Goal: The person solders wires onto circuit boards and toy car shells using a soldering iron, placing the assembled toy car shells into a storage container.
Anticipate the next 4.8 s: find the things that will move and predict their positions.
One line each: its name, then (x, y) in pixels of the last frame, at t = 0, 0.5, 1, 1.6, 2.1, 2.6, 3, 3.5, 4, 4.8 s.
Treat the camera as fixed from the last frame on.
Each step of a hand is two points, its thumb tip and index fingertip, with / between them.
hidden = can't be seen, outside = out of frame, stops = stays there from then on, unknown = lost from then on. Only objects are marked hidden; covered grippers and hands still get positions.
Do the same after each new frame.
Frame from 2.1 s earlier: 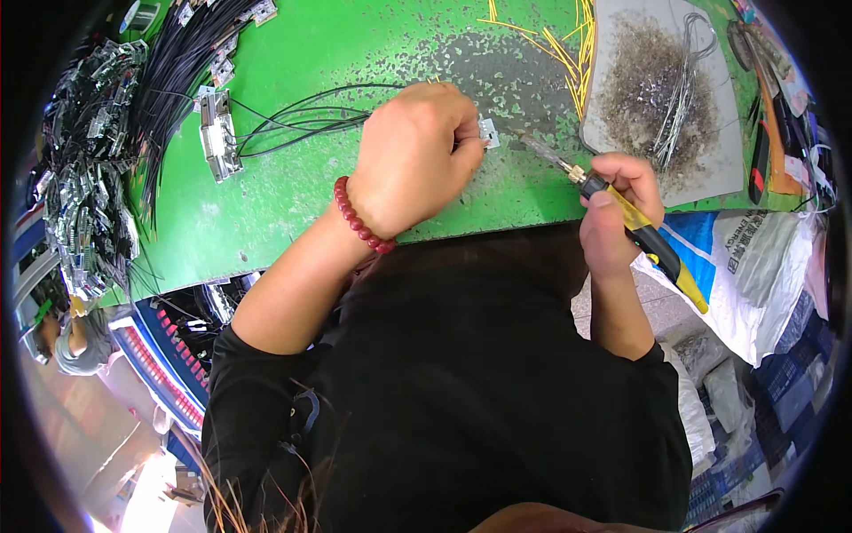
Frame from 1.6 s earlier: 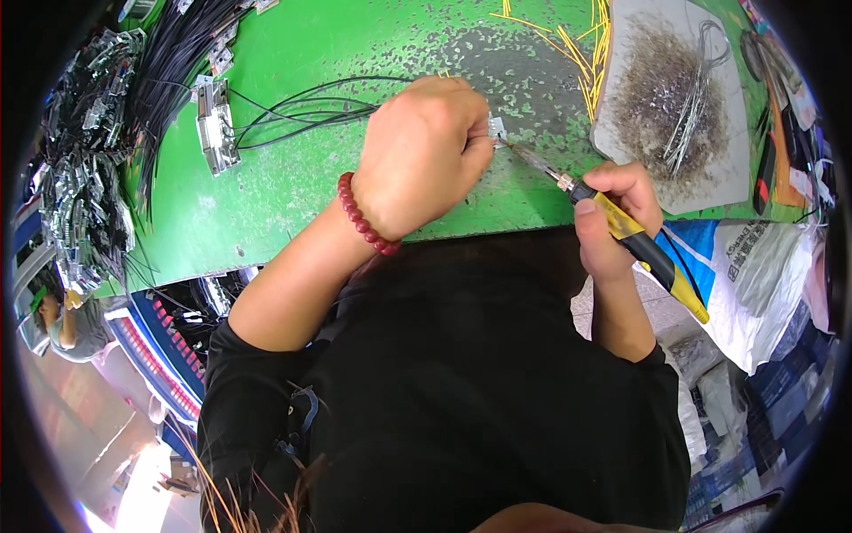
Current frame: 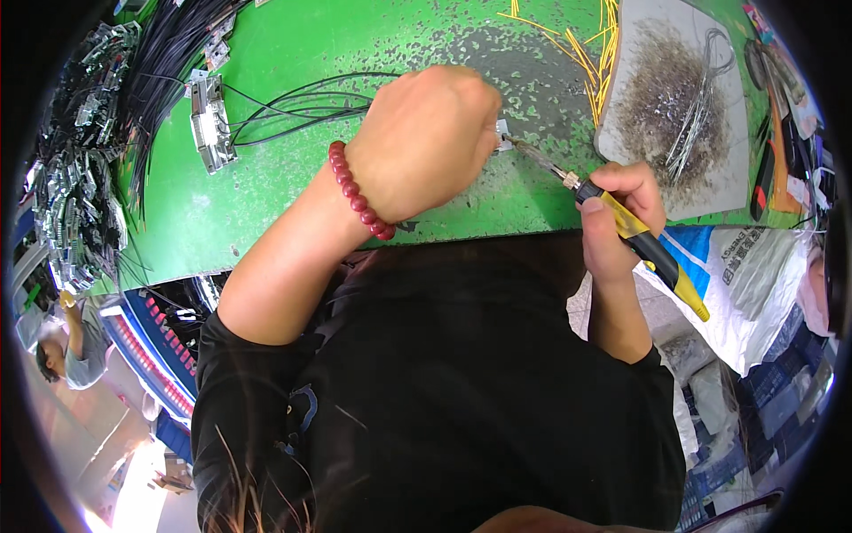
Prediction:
yellow and black soldering iron: (622, 221) (620, 226) (599, 203) (615, 210) (765, 198) (633, 78) (584, 80) outside (589, 180) (605, 200)
black toy car shell: hidden hidden hidden hidden (530, 97) (419, 112) (470, 107) (414, 36) (405, 59) (405, 59)
left hand: (480, 129)/(469, 126) (479, 128)/(468, 126) (476, 162)/(467, 156) unknown
right hand: (581, 198)/(599, 184) (584, 204)/(600, 186) (561, 181)/(588, 163) (587, 174)/(591, 142) (695, 74)/(749, 28) (611, 50)/(596, 12) (568, 55)/outside outside (531, 150)/(562, 114) (549, 164)/(577, 140)

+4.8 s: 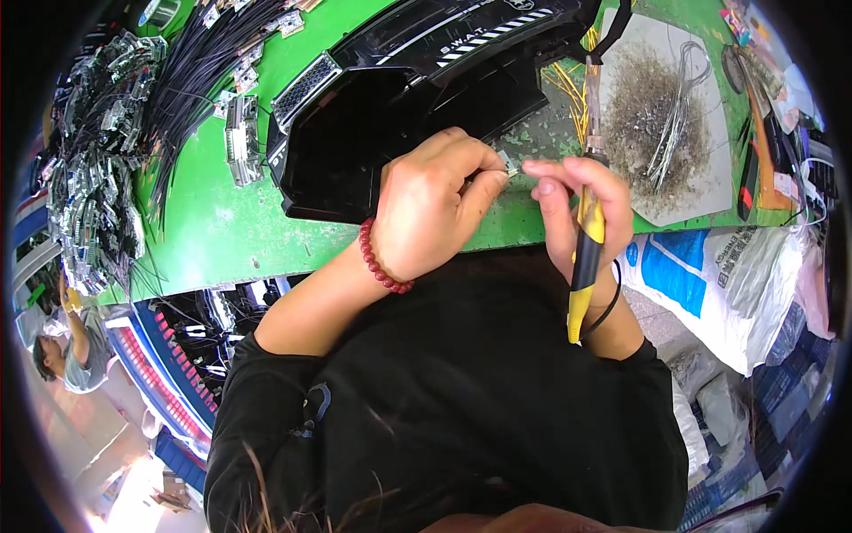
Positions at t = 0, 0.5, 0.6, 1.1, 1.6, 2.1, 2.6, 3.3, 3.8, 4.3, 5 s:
yellow and black soldering iron: (590, 207) (591, 194) (590, 197) (591, 200) (586, 216) (576, 192) (578, 194) (550, 183) (547, 206) (587, 220) (690, 271)
small circuit board with black and yellow wires: (507, 164) (507, 164) (507, 164) (507, 164) (507, 164) (507, 164) (507, 164) (507, 164) (510, 181) (517, 184) (521, 184)
right hand: (541, 180)/(562, 157) (536, 181)/(556, 139) (536, 183)/(561, 143) (534, 185)/(555, 145) (528, 194)/(539, 167) (512, 183)/(534, 134) (510, 183)/(543, 145) (522, 177)/(509, 145) (520, 193)/(518, 160) (544, 190)/(560, 160) (678, 236)/(687, 232)

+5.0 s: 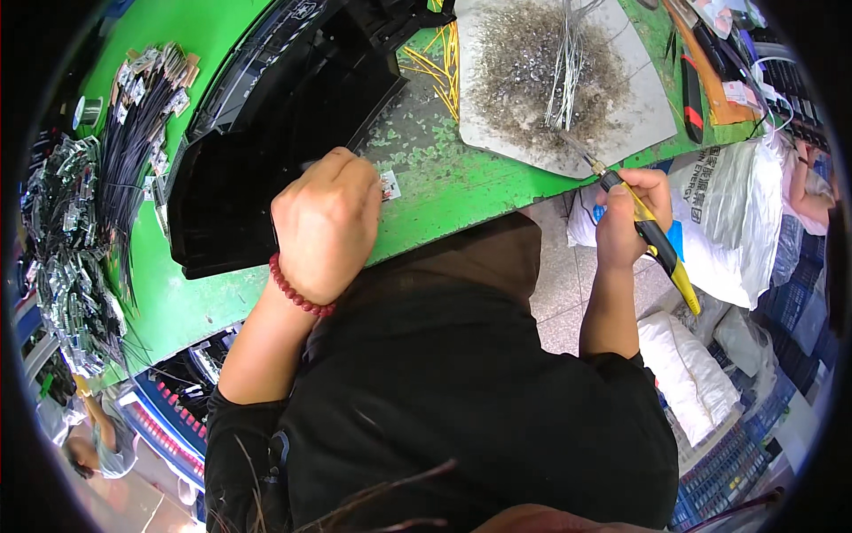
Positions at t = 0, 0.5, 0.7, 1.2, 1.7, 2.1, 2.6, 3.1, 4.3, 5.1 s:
yellow and black soldering iron: (639, 217) (606, 227) (541, 216) (519, 210) (522, 205) (523, 207) (519, 205) (521, 206) (524, 218) (503, 185)
right hand: (613, 182)/(623, 175) (588, 207)/(592, 191) (503, 198)/(514, 182) (476, 200)/(494, 181) (489, 201)/(499, 183) (486, 199)/(497, 182) (482, 198)/(492, 183) (482, 198)/(493, 180) (482, 209)/(495, 191) (467, 189)/(490, 136)

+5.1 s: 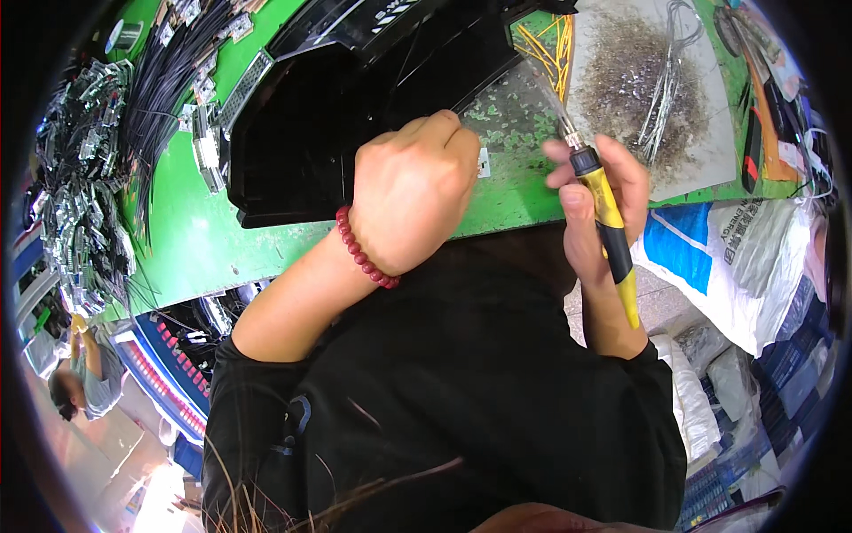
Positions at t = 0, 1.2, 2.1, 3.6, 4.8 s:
yellow and black soldering iron: (598, 193) (528, 195) (535, 196) (586, 208) (616, 233)
left hand: (461, 154)/(457, 160) (442, 159)/(437, 110) (467, 209)/(500, 194) (485, 202)/(473, 205) (468, 163)/(469, 159)
right hand: (563, 189)/(593, 142) (506, 177)/(500, 169) (505, 167)/(508, 153) (511, 212)/(552, 160) (583, 215)/(592, 200)

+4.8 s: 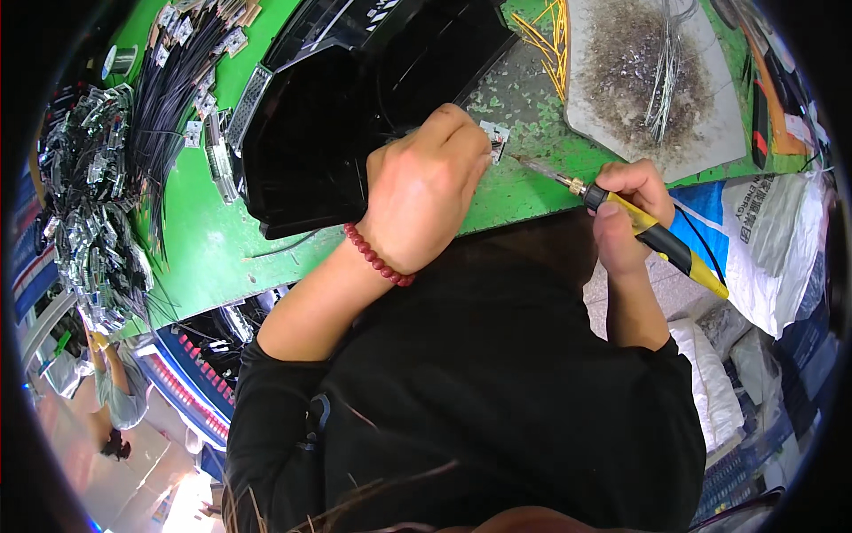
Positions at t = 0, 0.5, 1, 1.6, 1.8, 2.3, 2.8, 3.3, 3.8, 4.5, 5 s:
yellow and black soldering iron: (631, 219) (616, 221) (632, 217) (625, 219) (622, 217) (629, 209) (534, 147) (618, 84) (668, 150) (470, 130) (592, 148)
black toy car shell: (366, 93) (366, 93) (366, 93) (366, 93) (366, 93) (366, 93) (334, 31) (303, 2) (367, 21) outside (155, 240)
small circuit board with black and yellow wires: (494, 140) (494, 139) (497, 140) (496, 138) (494, 137) (496, 140) (482, 134) (483, 40) (603, 82) (390, 95) (236, 343)
chrome light bar with black wires: (221, 156) (221, 156) (221, 156) (221, 156) (221, 156) (221, 156) (221, 156) (252, 155) outside hidden hidden
left hand: (476, 156)/(477, 152) (480, 155)/(478, 153) (481, 152)/(480, 150) (481, 152)/(477, 150) (478, 153)/(477, 152) (482, 152)/(481, 151) (432, 141)/(423, 119) (332, 142)/(338, 98) outside outside/(301, 6) (108, 318)/(116, 303)
right hand: (596, 201)/(604, 185) (581, 207)/(588, 188) (605, 200)/(607, 183) (590, 206)/(596, 188) (585, 207)/(591, 189) (610, 199)/(618, 170) (483, 141)/(464, 125) (498, 37)/outside (618, 88)/(664, 61) (421, 103)/(379, 84) (546, 90)/(551, 56)

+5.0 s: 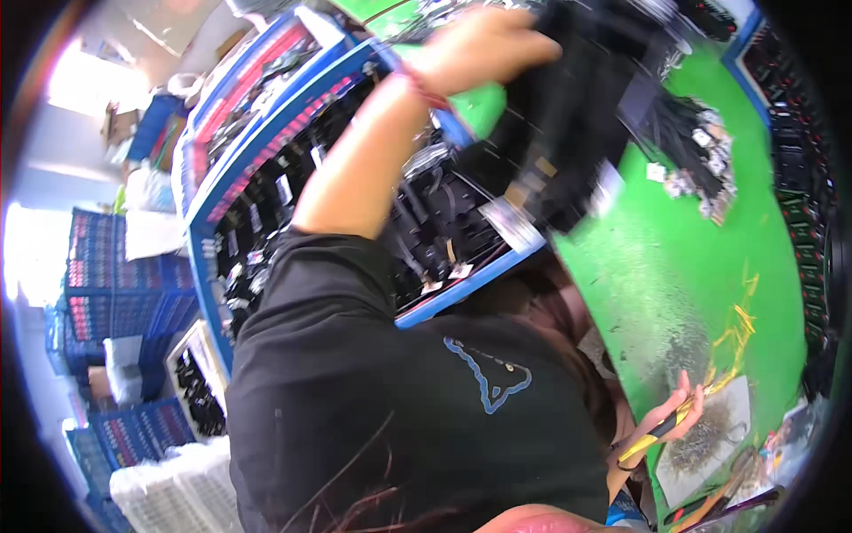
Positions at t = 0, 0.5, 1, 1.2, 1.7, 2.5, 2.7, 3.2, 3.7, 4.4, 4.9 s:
yellow and black soldering iron: (666, 424) (677, 412) (669, 418) (668, 415) (661, 431) (657, 402) (660, 403) (667, 413) (680, 447) (642, 511) (646, 511)
black toy car shell: (572, 113) (247, 187) (235, 320) (268, 329) (273, 297) hidden hidden hidden hidden hidden hidden
small circuit board with black and yellow wires: (513, 224) (307, 338) (244, 374) hidden hidden hidden hidden hidden hidden hidden hidden
chrome light bar with black wires: hidden hidden (217, 260) (255, 280) hidden hidden hidden hidden hidden hidden hidden
small circuit board with black wire: hidden hidden hidden hidden hidden (644, 165) (664, 176) (668, 381) (666, 352) stops
short yellow wire: hidden hidden hidden hidden hidden hidden hidden hidden hidden (702, 345) (673, 339)
left hand: (547, 54)/(531, 53) (226, 176)/(221, 180) (216, 320)/(202, 314) (245, 343)/(243, 339) (246, 303)/(239, 313) (627, 147)/(634, 151) (653, 168)/(657, 171) (643, 292)/(654, 297) (675, 320)/(683, 316) (701, 341)/(707, 338) (672, 333)/(675, 332)
right hand: (687, 392)/(700, 387) (683, 381)/(696, 371) (684, 379)/(695, 366) (683, 377)/(693, 364) (685, 380)/(697, 370) (664, 376)/(679, 370) (666, 378)/(681, 374) (662, 376)/(678, 371) (685, 424)/(696, 415) (650, 497)/(652, 496) (652, 501)/(653, 498)

